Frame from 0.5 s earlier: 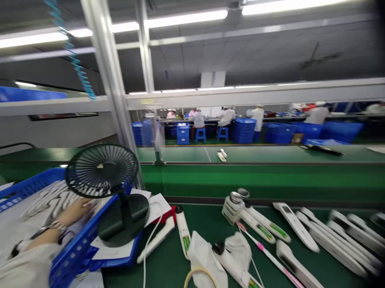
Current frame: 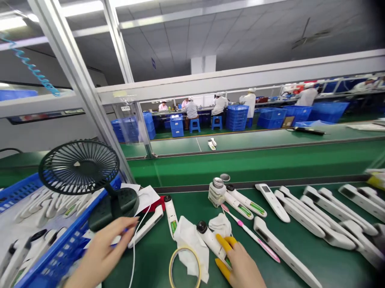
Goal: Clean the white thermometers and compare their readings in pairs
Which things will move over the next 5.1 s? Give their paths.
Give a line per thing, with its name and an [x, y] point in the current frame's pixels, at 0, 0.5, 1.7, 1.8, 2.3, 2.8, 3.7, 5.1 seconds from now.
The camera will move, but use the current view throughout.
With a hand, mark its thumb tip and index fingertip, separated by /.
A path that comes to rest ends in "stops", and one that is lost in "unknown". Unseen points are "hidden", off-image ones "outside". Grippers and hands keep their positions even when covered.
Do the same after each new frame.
white infrared thermometer: [171, 217] [173, 219] [200, 219] [201, 219] [202, 221] [199, 218] [204, 221] [189, 208]
white infrared thermometer: [213, 242] hidden [221, 212] [222, 213] [222, 215] [219, 215] [219, 214] [200, 200]
left hand: [129, 231]/[136, 217] [184, 196]/[180, 194] [184, 180]/[189, 169] [185, 180]/[191, 169] [186, 181]/[194, 170] [183, 181]/[190, 170] [192, 181]/[196, 176] [191, 180]/[171, 171]

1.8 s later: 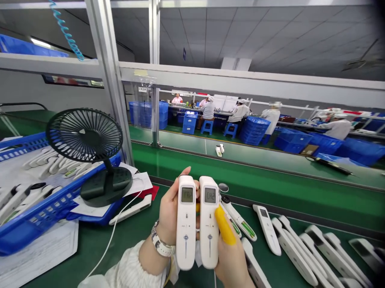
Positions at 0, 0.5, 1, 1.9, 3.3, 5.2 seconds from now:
white infrared thermometer: [186, 222] [186, 225] [184, 221] [188, 225] [177, 208] [179, 196]
white infrared thermometer: [209, 222] [208, 224] [206, 224] [206, 223] [190, 202] [233, 198]
left hand: [180, 178]/[189, 169] [181, 179]/[193, 170] [178, 178]/[188, 169] [187, 181]/[193, 177] [186, 180]/[170, 165] [168, 176]/[182, 172]
right hand: [208, 215]/[209, 200] [207, 220]/[208, 201] [200, 234]/[197, 200] [204, 217]/[205, 200] [190, 234]/[185, 209] [228, 218]/[234, 194]

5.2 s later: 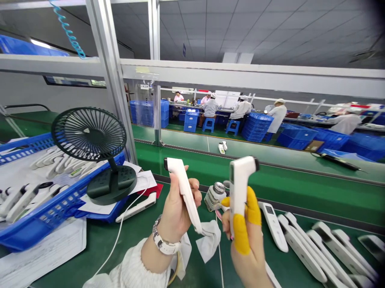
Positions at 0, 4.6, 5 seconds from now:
white infrared thermometer: [185, 194] [238, 174] [223, 172]
white infrared thermometer: [239, 194] [241, 153] [241, 153]
pink toothbrush: hidden [219, 217] [230, 235]
right hand: [237, 215]/[241, 190] [236, 178]/[235, 178] [223, 179]/[223, 180]

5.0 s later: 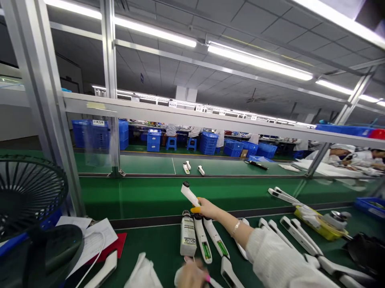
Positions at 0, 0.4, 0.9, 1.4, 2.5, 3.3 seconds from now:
white infrared thermometer: [191, 197] [210, 199] [231, 226] [227, 224] [278, 209] [281, 211]
small labelled solvent bottle: [188, 235] [193, 225] [171, 232] [172, 236] stops
white wiping cloth: [143, 273] [143, 273] [143, 273] [154, 266] hidden [197, 262]
pink toothbrush: [208, 267] outside stops
right hand: [192, 204]/[192, 205] [204, 212]/[204, 211] [223, 241]/[221, 237] [216, 235]/[215, 235] [260, 207]/[256, 207] [267, 206]/[262, 206]

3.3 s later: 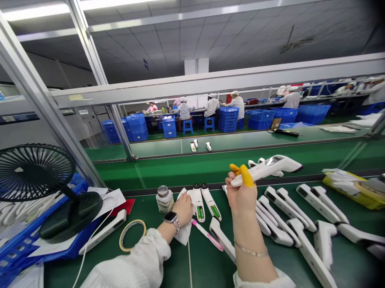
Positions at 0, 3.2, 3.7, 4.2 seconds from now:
white infrared thermometer: [260, 171] [216, 170] hidden hidden
white infrared thermometer: hidden hidden [278, 262] [169, 262]
white wiping cloth: [183, 220] [179, 214] stops
right hand: [241, 167]/[243, 169] [218, 174]/[222, 174] [277, 282]/[281, 279] outside/[169, 287]

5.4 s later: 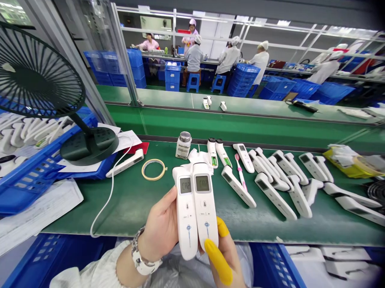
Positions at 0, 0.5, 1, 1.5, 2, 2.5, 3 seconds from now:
white infrared thermometer: [205, 208] [200, 207] [197, 206] [203, 205] [206, 206] [208, 213] [202, 214]
left hand: [178, 186]/[196, 184] [183, 189]/[184, 178] [192, 195]/[187, 180] [188, 191]/[185, 181] [191, 197]/[191, 181] [191, 198]/[190, 179] [177, 186]/[184, 178]
right hand: [210, 237]/[206, 218] [200, 249]/[208, 214] [198, 245]/[198, 215] [204, 229]/[200, 214] [207, 228]/[205, 211] [210, 229]/[206, 211] [209, 225]/[205, 210]

